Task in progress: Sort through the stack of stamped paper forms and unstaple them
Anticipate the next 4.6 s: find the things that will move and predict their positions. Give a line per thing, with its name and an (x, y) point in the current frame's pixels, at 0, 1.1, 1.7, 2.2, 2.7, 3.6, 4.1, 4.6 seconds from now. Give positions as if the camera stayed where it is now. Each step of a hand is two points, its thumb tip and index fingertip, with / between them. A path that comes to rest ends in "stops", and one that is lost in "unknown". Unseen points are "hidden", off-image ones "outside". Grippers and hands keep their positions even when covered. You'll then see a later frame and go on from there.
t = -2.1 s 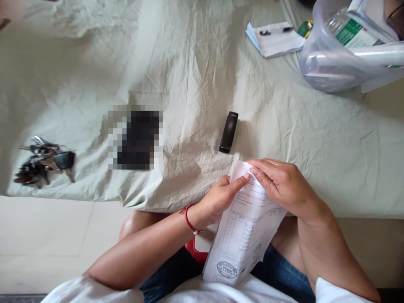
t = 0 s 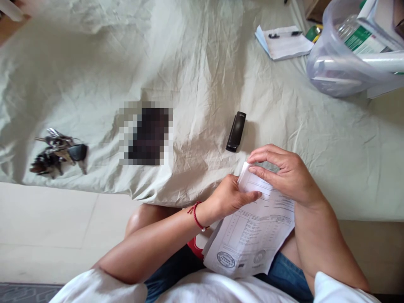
stack of stamped paper forms: (252, 221) (250, 219) (248, 214) (246, 218) (251, 220) (246, 215) (241, 210) (240, 207)
left hand: (269, 196)/(249, 198) (278, 197)/(237, 197) (267, 192)/(241, 199) (260, 185)/(255, 195) (258, 177)/(253, 189) (230, 161)/(228, 172) (220, 156)/(215, 167) (220, 154)/(216, 163)
right hand: (249, 166)/(246, 165) (250, 164)/(248, 169) (250, 162)/(248, 167) (247, 163)/(240, 161) (246, 165)/(242, 170) (240, 154)/(251, 164) (237, 149)/(243, 158) (239, 145)/(246, 154)

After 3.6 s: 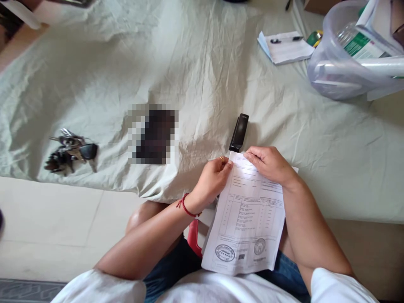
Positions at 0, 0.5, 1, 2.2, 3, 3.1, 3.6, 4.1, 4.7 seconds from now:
stack of stamped paper forms: (249, 213) (244, 208) (243, 205) (245, 205) (247, 208) (248, 209) (246, 208) (246, 207) (240, 205)
left hand: (233, 161)/(231, 171) (223, 156)/(218, 166) (223, 154)/(220, 162) (225, 154)/(227, 165) (224, 156)/(226, 164) (225, 156)/(227, 164) (226, 159)/(229, 169) (227, 159)/(226, 166) (238, 170)/(233, 177)
right hand: (243, 154)/(254, 164) (239, 149)/(245, 158) (241, 146)/(249, 155) (256, 132)/(251, 134) (221, 115)/(220, 114) (222, 115)/(221, 114) (223, 114)/(220, 114) (222, 113)/(220, 116) (332, 69)/(295, 81)

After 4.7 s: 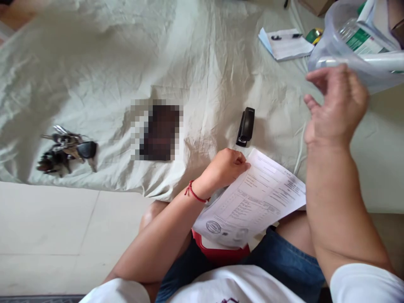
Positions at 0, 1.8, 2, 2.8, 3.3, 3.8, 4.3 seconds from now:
stack of stamped paper forms: (251, 199) (270, 144) (276, 142) (269, 145) (278, 141) (283, 141) (278, 147)
left hand: (247, 165)/(243, 172) (233, 133)/(230, 139) (232, 134)/(232, 137) (242, 133)/(232, 128) (238, 128)/(234, 130) (237, 138)/(234, 133) (243, 135)/(235, 130)
right hand: (346, 59)/(305, 73) (290, 143)/(290, 140) (303, 141)/(304, 140) (282, 146)/(288, 138) (298, 142)/(313, 134) (302, 141)/(310, 132) (292, 145)/(296, 139)

